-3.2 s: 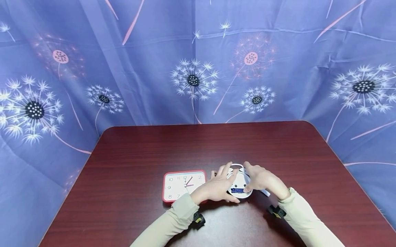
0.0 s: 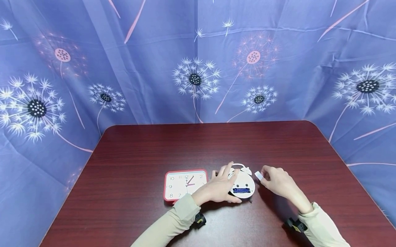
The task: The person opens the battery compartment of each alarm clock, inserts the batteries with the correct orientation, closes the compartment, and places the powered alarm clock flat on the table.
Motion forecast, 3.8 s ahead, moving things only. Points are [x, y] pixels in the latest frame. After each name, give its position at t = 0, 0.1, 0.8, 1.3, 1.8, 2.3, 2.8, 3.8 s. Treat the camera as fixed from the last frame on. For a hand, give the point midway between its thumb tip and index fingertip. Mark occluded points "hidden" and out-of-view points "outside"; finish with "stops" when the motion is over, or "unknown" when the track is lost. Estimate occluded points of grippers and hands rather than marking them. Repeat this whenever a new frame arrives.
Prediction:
small white battery cover: [260, 177] [260, 177] [258, 172] [252, 172] [246, 177] [243, 184] [240, 190] [239, 190]
right hand: [265, 180] [265, 180] [262, 174] [255, 174] [251, 179] [248, 188] [250, 194] [250, 194]

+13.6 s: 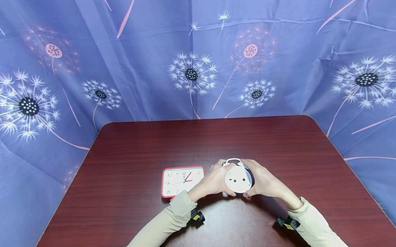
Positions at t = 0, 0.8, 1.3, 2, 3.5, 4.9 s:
round black and white alarm clock: [238, 178] [238, 175] [237, 168] [238, 164] [242, 160] [241, 162]
left hand: [238, 181] [237, 177] [237, 171] [239, 167] [237, 160] [237, 158]
right hand: [244, 178] [244, 173] [247, 166] [245, 171] [244, 163] [244, 164]

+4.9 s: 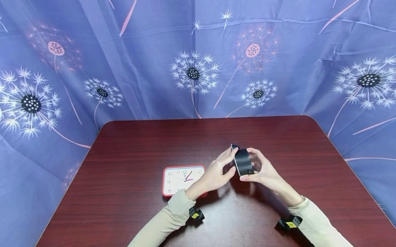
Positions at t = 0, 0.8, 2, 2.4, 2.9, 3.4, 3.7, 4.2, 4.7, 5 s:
left hand: [239, 158] [240, 162] [243, 165] [241, 162] [239, 160] [240, 161] [240, 163] [239, 164] stops

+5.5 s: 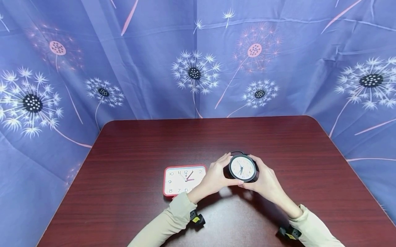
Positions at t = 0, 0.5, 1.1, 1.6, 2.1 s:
right hand: [246, 170] [245, 172] [244, 176] [243, 177] unknown

